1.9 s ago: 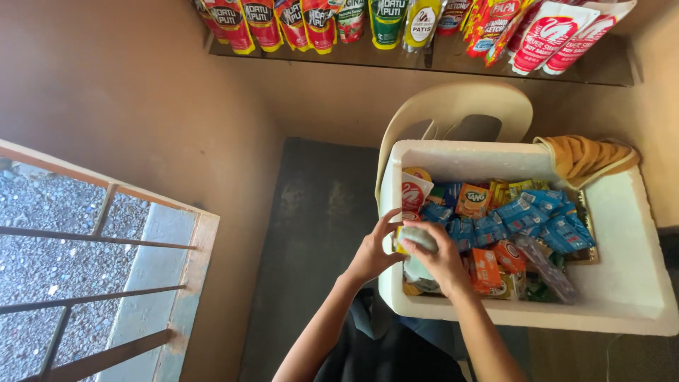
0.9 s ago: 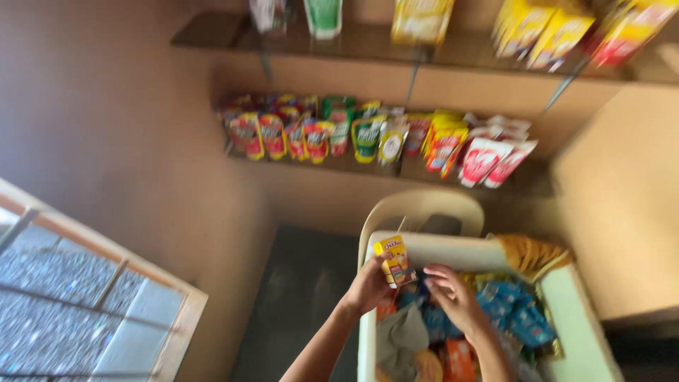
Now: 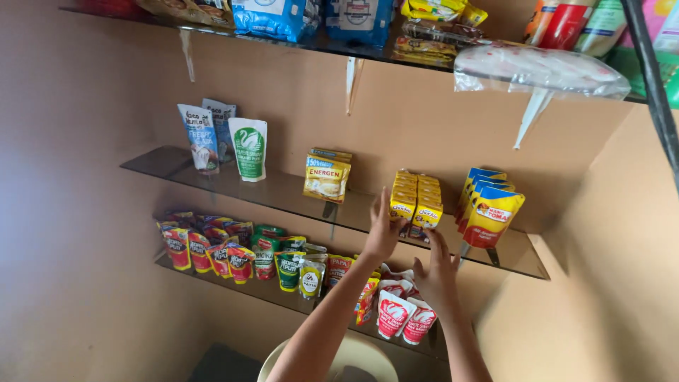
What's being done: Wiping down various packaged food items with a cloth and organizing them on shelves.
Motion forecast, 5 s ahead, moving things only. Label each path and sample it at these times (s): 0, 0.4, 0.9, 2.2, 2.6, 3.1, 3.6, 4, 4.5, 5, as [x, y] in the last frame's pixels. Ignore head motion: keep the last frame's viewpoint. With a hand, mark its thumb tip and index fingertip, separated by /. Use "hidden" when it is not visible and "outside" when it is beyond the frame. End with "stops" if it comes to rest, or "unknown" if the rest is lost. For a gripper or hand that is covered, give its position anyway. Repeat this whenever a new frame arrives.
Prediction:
left hand: [403, 220]/[382, 188] [404, 228]/[376, 197] outside outside outside outside [279, 345]/outside outside/[315, 371] outside outside
right hand: [415, 259]/[426, 229] [415, 275]/[425, 240] outside outside outside/[384, 373] outside outside outside outside outside

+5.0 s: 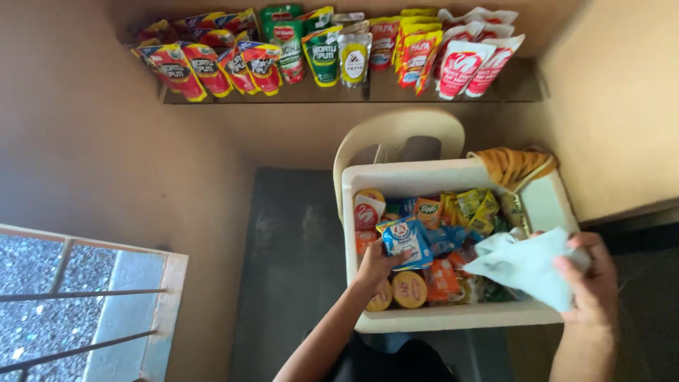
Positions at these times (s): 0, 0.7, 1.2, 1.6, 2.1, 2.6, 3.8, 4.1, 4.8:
pale blue-grey wiping cloth: [530, 265] [512, 211] [507, 214] [509, 224] [528, 176] [510, 204] [514, 190] [489, 160] [518, 195]
strip of blue powdered milk sachets: [406, 243] [480, 232] [459, 227] [472, 182] [464, 194] [444, 173] [431, 196] [478, 192] [469, 206]
left hand: [411, 255]/[406, 237] [458, 210]/[468, 204] [455, 204]/[465, 198] [445, 164]/[461, 162] [465, 175]/[466, 172] [421, 146]/[455, 139] [442, 170]/[479, 158] [437, 169]/[481, 163] [443, 176]/[471, 169]
right hand: [549, 263]/[561, 254] [517, 194]/[511, 174] [504, 196]/[492, 173] [486, 235]/[470, 200] [516, 164]/[510, 145] [500, 210]/[502, 172] [502, 201]/[514, 146] [496, 146]/[469, 155] [492, 200]/[494, 171]

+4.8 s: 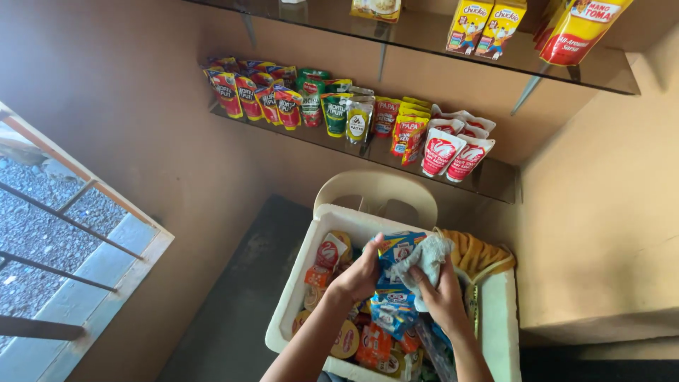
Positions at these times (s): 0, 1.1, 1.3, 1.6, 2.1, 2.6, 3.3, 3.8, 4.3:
pale blue-grey wiping cloth: [425, 265] [421, 293] [426, 281] [460, 266] [474, 256] [426, 261] [435, 292] [419, 254] [458, 296]
strip of blue powdered milk sachets: [396, 267] [401, 251] [402, 269] [398, 267] [392, 263] [400, 267] [405, 274] [398, 253] [422, 260]
left hand: [379, 233]/[410, 240] [375, 218]/[411, 222] [382, 252]/[420, 258] [398, 251]/[417, 250] [383, 247]/[398, 248] [402, 254]/[418, 255] [388, 244]/[418, 255] [398, 242]/[432, 246] [381, 205]/[430, 219]
right hand: [414, 268]/[425, 245] [413, 288]/[411, 279] [420, 275]/[417, 271] [465, 254]/[491, 227] [496, 236]/[520, 217] [420, 255]/[424, 231] [416, 275]/[429, 257] [415, 257]/[427, 229] [444, 291]/[446, 261]

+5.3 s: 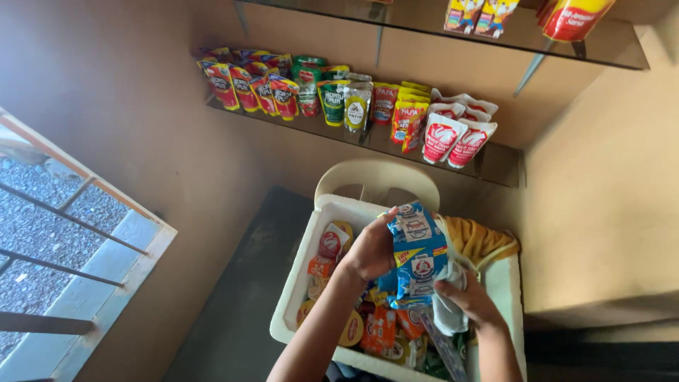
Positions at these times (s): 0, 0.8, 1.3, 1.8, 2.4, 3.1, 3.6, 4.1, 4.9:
pale blue-grey wiping cloth: [452, 297] [436, 237] [447, 290] [426, 244] [438, 288] [435, 256] [429, 301] [422, 297] [439, 301]
strip of blue powdered milk sachets: [417, 255] [404, 268] [414, 269] [395, 253] [400, 253] [392, 263] [402, 268] [392, 277] [387, 276]
left hand: [391, 207]/[426, 214] [406, 235]/[431, 239] [375, 214]/[424, 226] [393, 235]/[418, 241] [370, 216]/[411, 217] [382, 239]/[404, 246] [373, 222]/[413, 240] [379, 255]/[406, 265] [376, 254]/[397, 261]
right hand: [440, 264]/[443, 244] [426, 252]/[443, 223] [433, 282]/[431, 262] [417, 255]/[433, 226] [447, 269]/[439, 262] [429, 259]/[433, 247] [432, 271]/[432, 249] [415, 289]/[415, 279] [453, 270]/[439, 255]

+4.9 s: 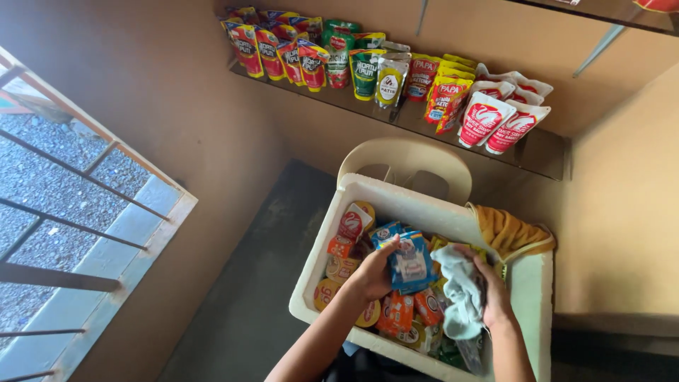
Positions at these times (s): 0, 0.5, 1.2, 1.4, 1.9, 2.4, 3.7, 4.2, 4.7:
pale blue-grey wiping cloth: [460, 290] [483, 293] [440, 242] [401, 249] [450, 314] [454, 318] [449, 301] [451, 319] [425, 280]
strip of blue powdered milk sachets: [408, 260] [424, 263] [407, 250] [411, 236] [416, 261] [421, 275] [424, 263] [414, 262] [425, 229]
left hand: [398, 237]/[419, 246] [387, 248]/[402, 279] [398, 221]/[429, 226] [385, 215]/[425, 223] [400, 241]/[427, 248] [405, 230]/[433, 243] [419, 244]/[433, 244] [410, 216]/[433, 225] [402, 201]/[440, 205]
right hand: [479, 259]/[465, 243] [454, 281]/[449, 256] [436, 231]/[441, 206] [400, 271]/[399, 242] [470, 276]/[455, 272] [431, 297]/[437, 281] [434, 281]/[438, 270] [433, 323]/[439, 298] [409, 301]/[408, 272]

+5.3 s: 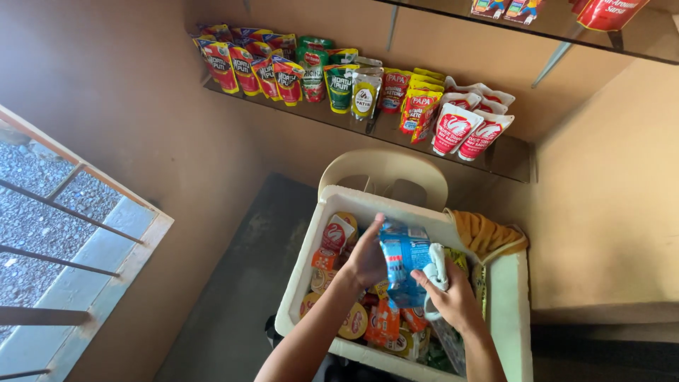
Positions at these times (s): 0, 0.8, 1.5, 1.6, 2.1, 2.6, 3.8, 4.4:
pale blue-grey wiping cloth: [436, 276] [407, 261] [429, 284] [426, 294] [468, 290] [422, 261] [464, 259] [429, 273]
strip of blue powdered milk sachets: [405, 263] [411, 220] [403, 260] [401, 271] [406, 257] [402, 254] [399, 242] [391, 251]
left hand: [387, 220]/[413, 230] [390, 201]/[430, 209] [379, 213]/[417, 224] [380, 218]/[419, 229] [405, 228]/[421, 229] [384, 212]/[420, 225] [406, 237]/[412, 227] [379, 225]/[404, 226]
right hand: [416, 276]/[423, 269] [388, 281]/[392, 250] [410, 277]/[413, 276] [406, 286]/[410, 282] [479, 268]/[480, 254] [415, 276]/[424, 243] [480, 263]/[476, 244] [447, 252]/[431, 247]

